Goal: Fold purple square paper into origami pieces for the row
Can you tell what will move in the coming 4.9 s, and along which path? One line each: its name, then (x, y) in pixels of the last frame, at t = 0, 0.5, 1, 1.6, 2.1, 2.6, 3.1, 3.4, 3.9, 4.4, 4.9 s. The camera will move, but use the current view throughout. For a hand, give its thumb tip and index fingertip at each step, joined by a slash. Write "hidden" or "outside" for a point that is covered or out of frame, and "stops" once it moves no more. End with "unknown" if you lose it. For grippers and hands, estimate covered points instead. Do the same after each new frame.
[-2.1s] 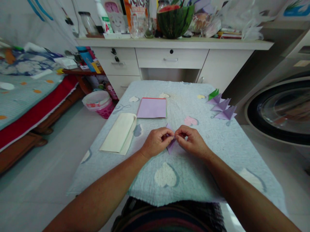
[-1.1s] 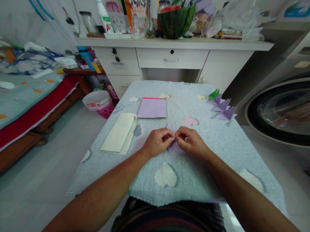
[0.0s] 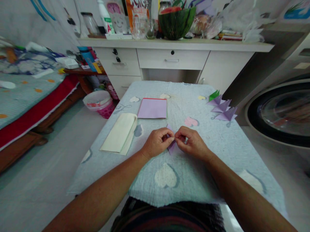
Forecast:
folded purple origami piece: (171, 144) (171, 144) (172, 145) (172, 144) (171, 143) (173, 137) (171, 144) (173, 145) (178, 142) (172, 147) (176, 135)
left hand: (173, 139)/(174, 140) (172, 138)/(174, 141) (173, 139)/(174, 140) (173, 138)/(174, 140) (169, 139)/(172, 129) (170, 136)/(171, 131) (172, 140)/(176, 131) (175, 140)/(173, 124) (163, 125)/(170, 127) (169, 132)/(168, 135) (165, 127)/(164, 120)
right hand: (178, 140)/(176, 141) (178, 140)/(177, 142) (178, 140)/(177, 141) (181, 142)/(177, 139) (176, 139)/(176, 139) (179, 132)/(182, 134) (181, 134)/(178, 129) (174, 142)/(169, 137) (178, 136)/(181, 138) (173, 144)/(174, 143) (178, 131)/(183, 135)

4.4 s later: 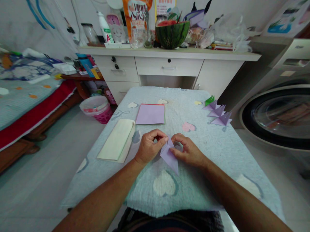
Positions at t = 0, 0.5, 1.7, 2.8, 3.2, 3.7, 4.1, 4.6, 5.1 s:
folded purple origami piece: (170, 154) (174, 142) (230, 126) (228, 125) (231, 123) stops
left hand: (167, 138)/(166, 141) (162, 134)/(162, 126) (173, 149)/(175, 135) (173, 150)/(175, 136) (172, 148)/(173, 136) (165, 143)/(169, 141) (164, 146)/(168, 143) (161, 155)/(169, 146) (159, 127)/(160, 116)
right hand: (171, 150)/(172, 149) (176, 137)/(180, 141) (234, 129)/(233, 132) (229, 130)/(231, 130) (225, 120)/(226, 116) (183, 131)/(181, 131) stops

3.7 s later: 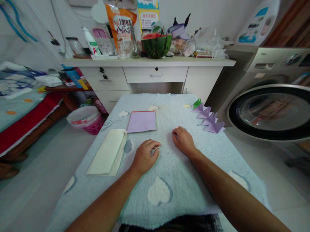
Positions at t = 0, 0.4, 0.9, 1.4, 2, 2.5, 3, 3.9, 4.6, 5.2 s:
purple square paper sheet: (142, 121) (142, 121) (142, 121) (142, 121) (141, 120) (142, 119) (147, 118) (167, 129) (172, 132) (175, 141)
left hand: (157, 150)/(161, 147) (156, 152)/(161, 149) (155, 162)/(162, 152) (151, 134)/(151, 123) (147, 128)/(150, 127) (148, 126)/(150, 127) (147, 126)/(148, 125) (152, 126)/(155, 128) (160, 141)/(163, 139) (168, 155)/(171, 156)
right hand: (175, 136)/(173, 135) (175, 136)/(173, 135) (174, 135)/(173, 135) (174, 135)/(173, 135) (174, 135)/(173, 136) (175, 135)/(173, 136) (175, 135)/(173, 133) (179, 128)/(176, 131) (183, 127)/(184, 125) (185, 127)/(183, 127)

